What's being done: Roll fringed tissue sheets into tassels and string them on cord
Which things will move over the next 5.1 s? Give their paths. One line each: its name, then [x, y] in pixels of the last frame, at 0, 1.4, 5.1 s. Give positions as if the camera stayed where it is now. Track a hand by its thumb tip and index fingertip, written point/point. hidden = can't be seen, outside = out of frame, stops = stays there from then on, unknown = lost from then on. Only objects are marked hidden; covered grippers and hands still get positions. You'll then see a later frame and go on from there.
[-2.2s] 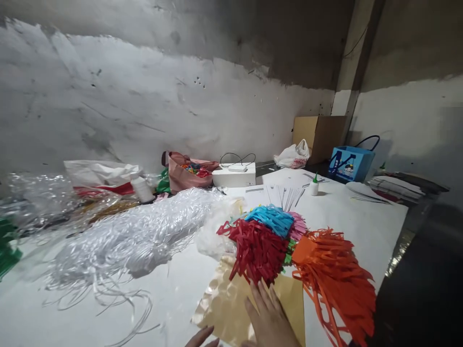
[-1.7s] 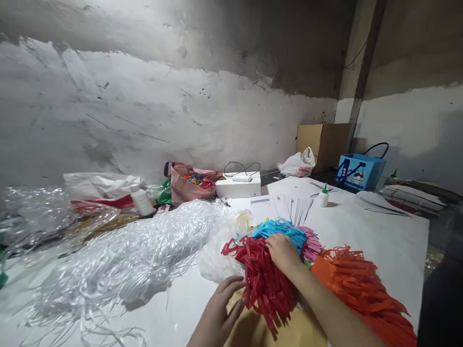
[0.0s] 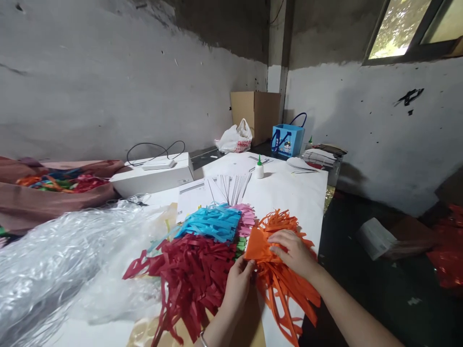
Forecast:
orange fringed tissue sheets: [269, 249] [265, 247] outside
right hand: [269, 250]/[265, 246] [257, 256]/[256, 253] outside

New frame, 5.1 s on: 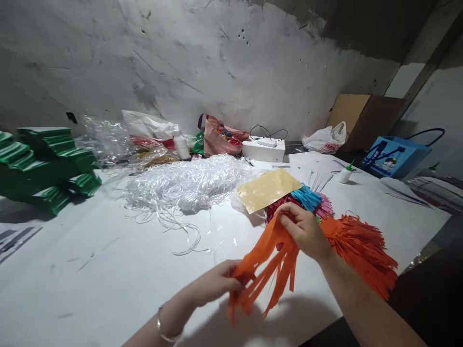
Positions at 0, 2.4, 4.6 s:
orange fringed tissue sheets: [268, 255] [276, 277] [276, 277]
loose white cord: [184, 236] [184, 236] [178, 224]
right hand: [279, 217]/[275, 219] [274, 292]/[267, 272] [282, 249]/[266, 236]

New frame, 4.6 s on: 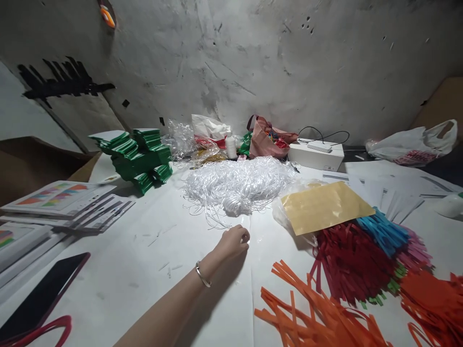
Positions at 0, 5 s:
loose white cord: [223, 224] [196, 235]
left hand: [251, 241]/[248, 237] [141, 306]/[143, 275]

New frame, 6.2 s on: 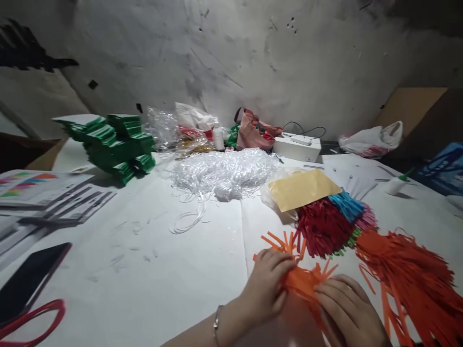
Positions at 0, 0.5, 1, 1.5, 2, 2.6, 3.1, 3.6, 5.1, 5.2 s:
orange fringed tissue sheets: [304, 280] [291, 279] [285, 264] [258, 268] [269, 279] [275, 284] stops
left hand: [279, 293]/[297, 267] [271, 282]/[287, 258] [261, 260]/[277, 253] [190, 251]/[208, 242] [265, 306]/[278, 300] [271, 303]/[273, 303] [265, 288]/[273, 297] [265, 264]/[265, 275] [262, 265]/[261, 279] [262, 263]/[259, 278]
right hand: [334, 302]/[316, 297] [318, 275]/[304, 267] [321, 277]/[304, 273] [299, 289]/[283, 280] [297, 300]/[285, 293] [302, 293]/[295, 296] [300, 284]/[293, 287] [292, 258]/[294, 268] [296, 271]/[297, 277] [295, 271]/[298, 276]

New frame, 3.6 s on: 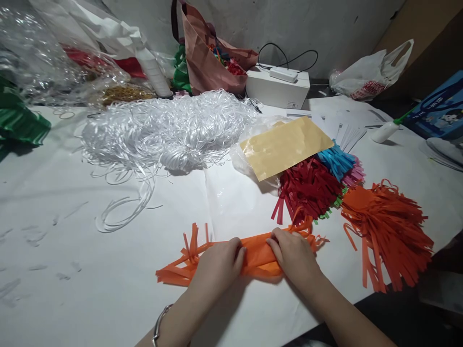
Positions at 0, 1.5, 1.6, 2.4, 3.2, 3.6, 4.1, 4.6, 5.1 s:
left hand: [239, 249]/[239, 262] [234, 253]/[234, 267] [234, 250]/[232, 265] [244, 269]/[252, 272] [230, 260]/[238, 264] [238, 266]/[248, 271] [236, 263]/[243, 270] [234, 265]/[245, 266] [247, 264]/[250, 269]
right hand: [271, 236]/[274, 245] [275, 248]/[277, 253] [275, 246]/[278, 251] [265, 266]/[262, 269] [278, 250]/[271, 257] [260, 262]/[259, 269] [281, 257]/[275, 262] [278, 254]/[273, 263] [266, 256]/[263, 266]

